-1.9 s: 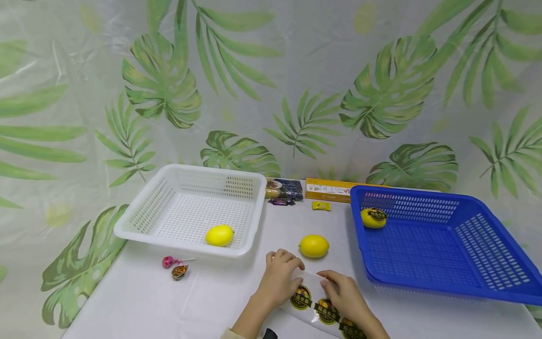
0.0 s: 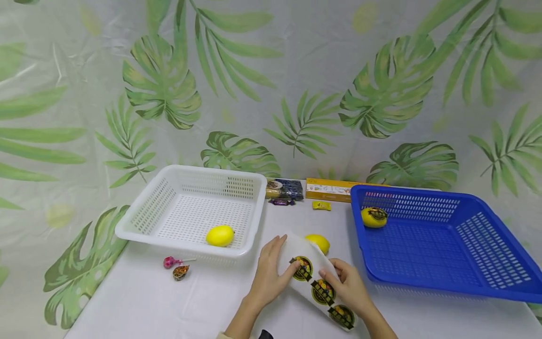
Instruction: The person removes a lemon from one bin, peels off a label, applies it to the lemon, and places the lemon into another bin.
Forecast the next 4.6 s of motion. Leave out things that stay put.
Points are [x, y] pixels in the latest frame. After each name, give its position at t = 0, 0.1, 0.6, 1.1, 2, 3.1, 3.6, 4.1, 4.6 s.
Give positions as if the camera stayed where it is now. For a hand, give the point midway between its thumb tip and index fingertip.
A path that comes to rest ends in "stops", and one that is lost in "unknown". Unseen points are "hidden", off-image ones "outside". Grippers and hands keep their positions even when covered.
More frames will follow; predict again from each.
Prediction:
white label backing sheet: [315, 280] [315, 273] [311, 252] [313, 254] [309, 258] [312, 267] [314, 280] [309, 307] [310, 297]
round black and gold label: [323, 292] [321, 285] [313, 265] [309, 266] [307, 272] [309, 280] [312, 284] [302, 253] [302, 248]
round black and gold label: [302, 268] [304, 261] [303, 236] [303, 236] [296, 240] [294, 248] [298, 256] [291, 307] [299, 301]
left hand: [296, 247] [294, 243] [293, 241] [305, 247] [313, 265] [315, 274] [310, 274] [297, 252] [297, 245]
right hand: [322, 267] [324, 261] [324, 243] [321, 246] [317, 249] [317, 253] [320, 256] [311, 283] [315, 274]

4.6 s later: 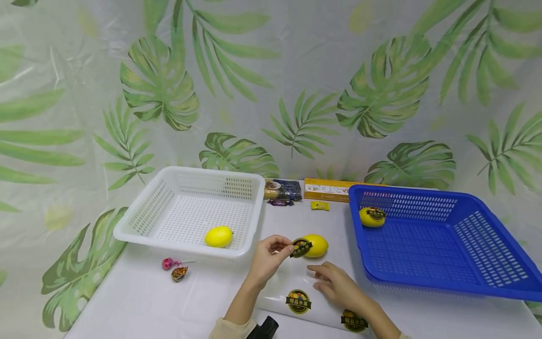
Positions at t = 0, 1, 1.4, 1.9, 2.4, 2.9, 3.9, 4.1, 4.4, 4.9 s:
yellow lemon: [314, 246] [312, 246] [311, 239] [311, 221] [308, 212] [305, 212] [303, 220] stops
round black and gold label: [301, 248] [300, 233] [303, 229] [304, 218] [307, 213] [306, 214] [300, 218] [300, 219] [301, 219] [306, 223]
left hand: [296, 245] [298, 228] [300, 223] [300, 209] [303, 205] [305, 206] [306, 214] stops
right hand: [314, 274] [313, 243] [312, 235] [309, 217] [304, 211] [302, 210] [304, 219] stops

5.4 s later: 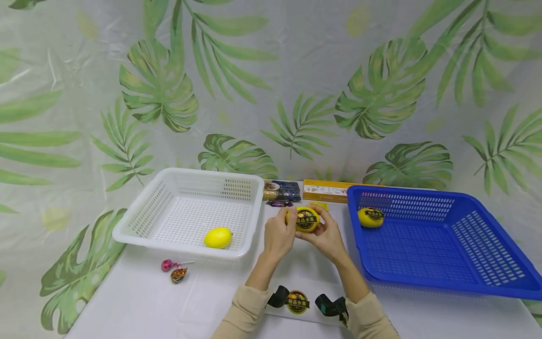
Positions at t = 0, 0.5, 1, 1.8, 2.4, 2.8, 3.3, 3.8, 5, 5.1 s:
yellow lemon: [306, 219] [301, 224] [309, 234] [371, 219] [396, 202] [401, 211] [400, 218] hidden [398, 219] [398, 219]
round black and gold label: [306, 219] [301, 224] [313, 233] [378, 218] [402, 200] [405, 208] [403, 215] hidden [402, 217] [402, 217]
left hand: [299, 211] [306, 229] [301, 227] [344, 230] [358, 228] [358, 228] [359, 228] [359, 228] [332, 221] [316, 216]
right hand: [305, 220] [303, 225] [310, 233] [371, 222] [396, 204] [400, 211] [401, 220] unknown

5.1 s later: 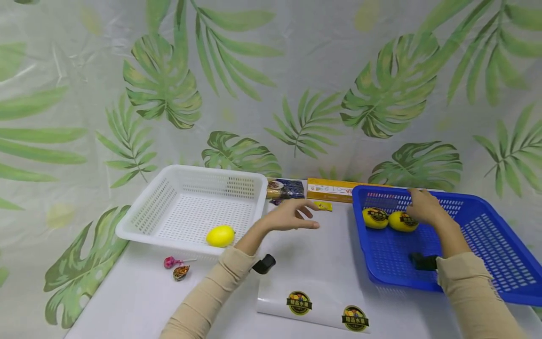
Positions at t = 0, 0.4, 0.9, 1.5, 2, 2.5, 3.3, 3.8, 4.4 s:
yellow lemon: [220, 236] [220, 236] [220, 236] [220, 236] [220, 241] [221, 240] [238, 204] [264, 206] [301, 239]
left hand: [320, 216] [252, 188] [224, 204] [224, 229] [229, 236] [228, 238] [244, 203] [271, 206] [307, 237]

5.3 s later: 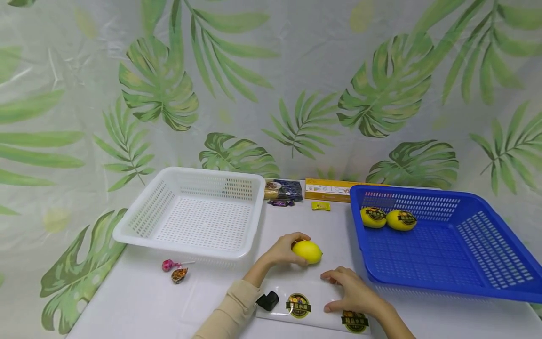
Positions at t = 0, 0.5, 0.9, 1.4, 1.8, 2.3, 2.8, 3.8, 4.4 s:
yellow lemon: [307, 252] [305, 250] [305, 246] [302, 231] stops
white label backing sheet: [313, 302] [313, 303] [314, 306] [314, 306] [315, 305] [308, 289] [306, 268] [334, 232] [335, 230]
round black and gold label: [298, 305] [298, 306] [298, 309] [299, 310] [299, 308] [288, 298] [286, 285] [317, 242] [311, 240]
left hand: [312, 250] [309, 247] [304, 243] [306, 271] [311, 282] [304, 273] [298, 256] [290, 231] [295, 236]
right hand: [325, 292] [329, 296] [333, 297] [336, 294] [336, 294] [327, 268] [337, 239] [385, 215] [356, 226]

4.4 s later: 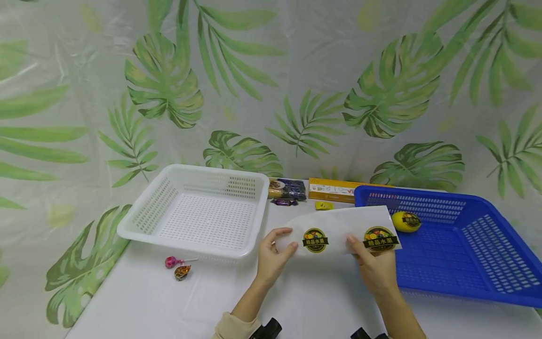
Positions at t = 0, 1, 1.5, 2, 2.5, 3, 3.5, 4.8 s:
white label backing sheet: [339, 231] [329, 251] [325, 252] [322, 260] [322, 270] [327, 295] [327, 295] [316, 279]
round black and gold label: [315, 240] [313, 253] [310, 248] [311, 259] [307, 269] [304, 281] [304, 278] [298, 221]
left hand: [298, 236] [292, 239] [314, 245] [314, 254] [313, 263] [312, 270] [308, 274] [298, 219]
right hand: [361, 227] [335, 248] [327, 252] [324, 258] [323, 269] [319, 269] [322, 265] [320, 229]

